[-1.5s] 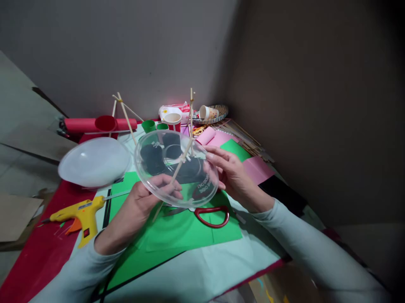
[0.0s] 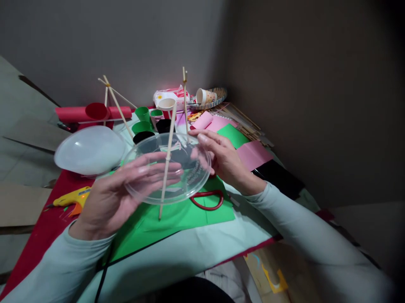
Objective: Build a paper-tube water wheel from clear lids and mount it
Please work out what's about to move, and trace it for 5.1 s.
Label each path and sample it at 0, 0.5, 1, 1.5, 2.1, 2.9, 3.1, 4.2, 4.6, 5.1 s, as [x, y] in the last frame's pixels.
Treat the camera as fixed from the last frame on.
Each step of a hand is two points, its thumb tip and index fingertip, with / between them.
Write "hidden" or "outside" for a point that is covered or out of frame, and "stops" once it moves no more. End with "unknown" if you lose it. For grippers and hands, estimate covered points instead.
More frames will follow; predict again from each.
clear round plastic lid: [166, 167] [73, 149] [120, 156] [150, 161] [149, 163] [161, 161] [166, 161] [160, 166] [128, 155] [163, 167]
wooden chopstick: [168, 160] [62, 135] [117, 155] [150, 167] [150, 166] [161, 163] [166, 160] [169, 144] [146, 153] [146, 167]
pink paper tube: [202, 122] [202, 122] [202, 122] [209, 130] [205, 133] [223, 101] [212, 108] [212, 114] stops
left hand: [148, 161]/[167, 155] [42, 161]/[66, 132] unknown
right hand: [198, 133]/[190, 135] [198, 139]/[197, 135] [202, 139]/[201, 139] [216, 136]/[215, 118] [212, 135]/[212, 132] [234, 109]/[230, 110] [224, 119]/[221, 111] [180, 97]/[183, 112] [191, 149]/[197, 153] [187, 163]/[188, 171]

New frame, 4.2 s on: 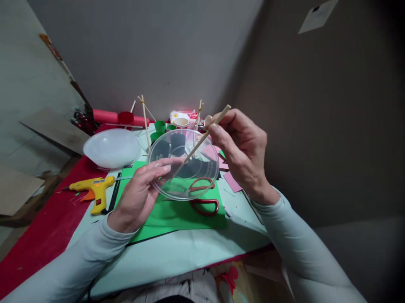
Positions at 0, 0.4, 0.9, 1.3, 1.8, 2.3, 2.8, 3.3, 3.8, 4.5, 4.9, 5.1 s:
clear round plastic lid: [184, 164] [162, 153] [177, 169] [194, 161] [207, 159] [209, 167] [204, 173] [186, 158] [166, 166] [174, 87] [177, 98] [175, 99]
wooden chopstick: [193, 151] [174, 154] [165, 166] [178, 151] [184, 138] [175, 145] [183, 172] [173, 158] [173, 162] [175, 87] [173, 98] [173, 99]
left hand: [173, 165]/[181, 160] [157, 171]/[160, 155] [172, 192]/[176, 188] [168, 201]/[187, 181] [163, 198]/[178, 177] [156, 179]/[165, 170] [148, 174]/[156, 169] [136, 167]/[144, 164] [140, 163]/[149, 162] [149, 84]/[148, 89] [149, 93]/[147, 96] [147, 91]/[148, 98]
right hand: [209, 125]/[209, 133] [206, 156]/[208, 160] [197, 169]/[195, 176] [206, 165]/[203, 173] [213, 158]/[209, 168] [213, 164]/[213, 179] [220, 154]/[208, 141] [228, 194]/[192, 212] [210, 151]/[204, 150] [202, 89]/[200, 90] [197, 101]/[198, 100] [200, 102]/[197, 103]

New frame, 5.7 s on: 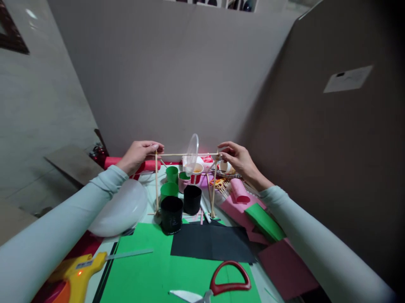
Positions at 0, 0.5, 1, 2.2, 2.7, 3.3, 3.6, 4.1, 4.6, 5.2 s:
clear round plastic lid: [192, 155] [184, 156] [180, 149] [178, 150] [180, 152] [177, 153] [178, 152] [179, 152] [180, 152] [175, 153]
left hand: [161, 146]/[163, 148] [157, 149]/[157, 151] [153, 148]/[157, 148] [157, 148]/[159, 149] [158, 149]/[161, 149] [157, 149]/[160, 151] [158, 149]/[159, 146] [154, 148]/[157, 144] [152, 148]/[157, 144] [157, 155]/[161, 147]
right hand: [219, 155]/[217, 149] [219, 155]/[221, 156] [220, 153]/[222, 153] [219, 153]/[221, 153] [218, 154]/[220, 154] [220, 157]/[215, 155] [221, 158]/[215, 157] [223, 160]/[218, 157] [221, 160]/[219, 157] [219, 161]/[216, 157]

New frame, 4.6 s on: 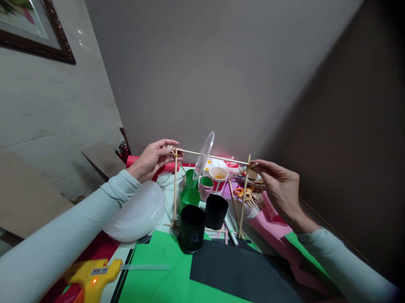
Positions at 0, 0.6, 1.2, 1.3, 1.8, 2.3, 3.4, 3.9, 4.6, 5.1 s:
clear round plastic lid: [204, 155] [198, 156] [200, 156] [200, 156] [195, 154] [201, 156] [199, 155] [198, 155] [201, 155] [206, 134]
wooden chopstick: [213, 157] [210, 157] [211, 157] [210, 157] [208, 156] [210, 157] [210, 157] [211, 157] [213, 157] [226, 137]
left hand: [174, 149]/[178, 144] [179, 157]/[183, 148] [180, 156]/[183, 148] [180, 156]/[184, 150] [182, 156]/[186, 149] [181, 154]/[185, 147] [185, 157]/[184, 143] [186, 159]/[180, 144] [181, 151]/[183, 152] [185, 133]/[186, 135]
right hand: [256, 168]/[252, 163] [252, 168]/[248, 163] [253, 166]/[246, 165] [252, 165]/[245, 165] [246, 164]/[238, 162] [252, 165]/[243, 164] [253, 164]/[248, 162] [255, 166]/[249, 161] [256, 164]/[252, 164] [278, 145]/[278, 145]

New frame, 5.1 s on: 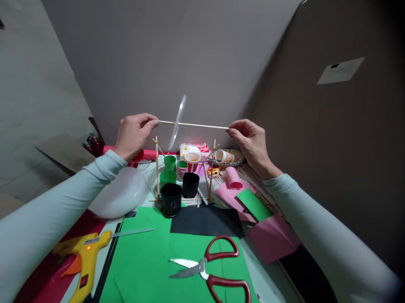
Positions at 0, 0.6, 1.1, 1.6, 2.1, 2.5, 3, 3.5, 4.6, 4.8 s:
clear round plastic lid: [177, 123] [169, 231] outside [148, 248] [114, 260] [105, 249] [94, 237] [137, 287] [155, 283] [155, 283]
wooden chopstick: [193, 125] [199, 210] [201, 261] [212, 264] [227, 247] [234, 239] [239, 233] hidden hidden [234, 240]
black paper cup with purple writing: [171, 200] [171, 200] [171, 200] [171, 200] [171, 200] [171, 200] [171, 200] [171, 200] [173, 223] [155, 268]
left hand: [159, 122]/[161, 124] [151, 236]/[164, 213] [153, 269]/[147, 218] [137, 249]/[131, 242] [125, 270]/outside unknown
right hand: [228, 130]/[229, 131] [264, 200]/[272, 199] [264, 273]/[272, 262] [282, 300]/outside unknown

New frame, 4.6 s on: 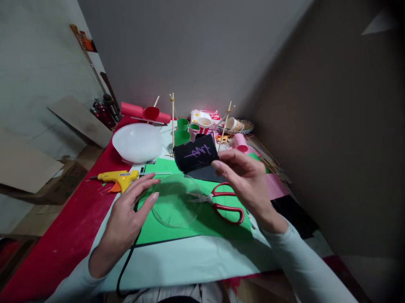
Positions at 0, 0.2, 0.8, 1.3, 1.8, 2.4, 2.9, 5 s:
black paper cup with purple writing: [196, 153] [186, 174] [68, 226] [40, 241] [4, 259] [29, 250] [46, 250] [136, 212]
yellow hot glue gun: [121, 178] [121, 178] [121, 178] [119, 182] [108, 183] [63, 195] [78, 198] hidden
left hand: [161, 192]/[160, 184] [153, 193]/[157, 172] [57, 205]/[81, 207] unknown
right hand: [211, 163]/[214, 164] [204, 197]/[198, 196] [105, 298]/[86, 275] [117, 202]/[128, 197] [115, 194]/[116, 183] [77, 189]/[98, 179] [69, 202]/[76, 195] unknown

